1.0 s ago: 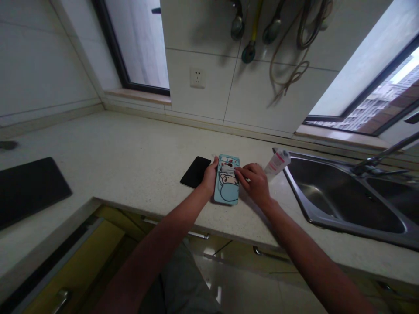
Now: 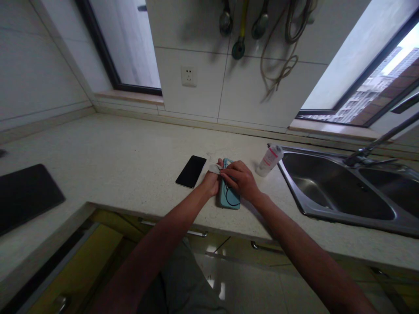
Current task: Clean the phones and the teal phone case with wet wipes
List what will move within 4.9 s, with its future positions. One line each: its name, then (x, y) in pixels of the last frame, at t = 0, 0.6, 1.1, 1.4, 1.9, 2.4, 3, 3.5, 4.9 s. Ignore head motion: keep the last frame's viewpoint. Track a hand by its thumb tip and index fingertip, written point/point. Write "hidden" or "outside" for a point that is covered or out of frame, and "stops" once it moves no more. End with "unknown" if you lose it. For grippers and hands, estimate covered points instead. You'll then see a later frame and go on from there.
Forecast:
teal cartoon phone case: (230, 186) (217, 170) (216, 172) (221, 179) (228, 189) (223, 175) (222, 175) (236, 175) (236, 175)
white wet wipe: (214, 167) (218, 202) (231, 182) (236, 161) (229, 162) (211, 181) (234, 172) hidden (242, 172)
left hand: (225, 159)/(230, 164) (208, 154)/(216, 155) (206, 153)/(217, 152) (214, 157)/(226, 156) (225, 164)/(233, 168) (214, 157)/(221, 160) (213, 154)/(219, 158) (236, 174)/(236, 172) unknown
right hand: (223, 174)/(220, 174) (219, 200)/(222, 198) (232, 179)/(233, 180) (236, 164)/(238, 165) (233, 166)/(231, 165) (219, 193)/(214, 193) (237, 172)/(236, 173) (241, 162)/(241, 164) (244, 158)/(245, 159)

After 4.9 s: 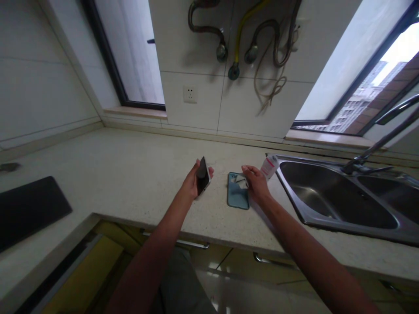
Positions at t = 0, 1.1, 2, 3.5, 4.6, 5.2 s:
white smartphone with black screen: hidden (215, 178) (214, 181) (212, 176) (214, 181) (204, 178)
white wet wipe: (241, 181) (204, 192) (221, 169) (222, 185) hidden (207, 180)
right hand: (242, 168)/(244, 169) (211, 212)/(201, 201) (224, 176)/(220, 172) (230, 199)/(218, 197) (215, 170)/(211, 160) (205, 208)/(197, 187)

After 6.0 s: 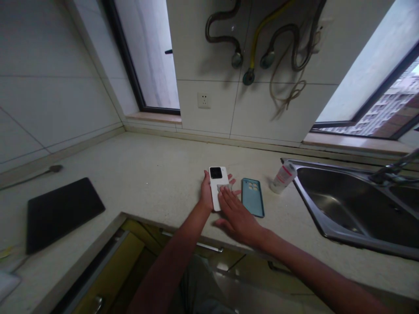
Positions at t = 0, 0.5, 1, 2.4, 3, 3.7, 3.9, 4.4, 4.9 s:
teal cartoon phone case: (252, 197) (252, 197) (252, 197) (252, 197) (252, 197) (259, 195) (257, 194) (243, 189) (244, 188)
white smartphone with black screen: (219, 188) (219, 187) (219, 189) (218, 189) (231, 194) (246, 195) (245, 194) (241, 189) (242, 187)
white wet wipe: (224, 188) (215, 205) (225, 207) (227, 209) (291, 205) (295, 210) stops
left hand: (206, 171)/(227, 170) (204, 172)/(221, 172) (207, 172)/(225, 174) (208, 171)/(227, 173) (241, 179)/(232, 182) (245, 182)/(241, 180) (243, 179)/(239, 179) (236, 174)/(231, 173) (237, 171)/(235, 175)
right hand: (216, 220)/(219, 193) (223, 223)/(209, 218) (235, 207)/(224, 207) (231, 208)/(228, 210) (298, 204)/(293, 199) (260, 198)/(258, 197) (257, 198)/(254, 198) (250, 195)/(248, 191) (249, 198)/(245, 184)

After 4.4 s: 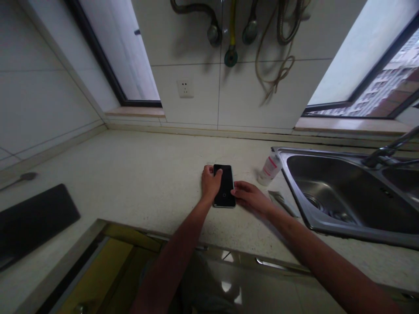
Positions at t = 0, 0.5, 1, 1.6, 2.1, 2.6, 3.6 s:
teal cartoon phone case: (224, 187) (223, 186) (224, 185) (226, 184) (222, 183) (226, 177) (209, 185)
white smartphone with black screen: (224, 186) (223, 184) (224, 183) (226, 183) (222, 182) (226, 176) (209, 184)
left hand: (219, 170)/(215, 169) (218, 167)/(218, 171) (220, 166)/(217, 170) (220, 169)/(219, 170) (218, 169)/(216, 171) (218, 165)/(214, 167) (218, 179)/(200, 165)
right hand: (231, 193)/(231, 188) (228, 197)/(228, 180) (227, 195)/(228, 186) (229, 191)/(228, 188) (228, 193)/(227, 192) (227, 199)/(232, 187) (247, 187)/(243, 184)

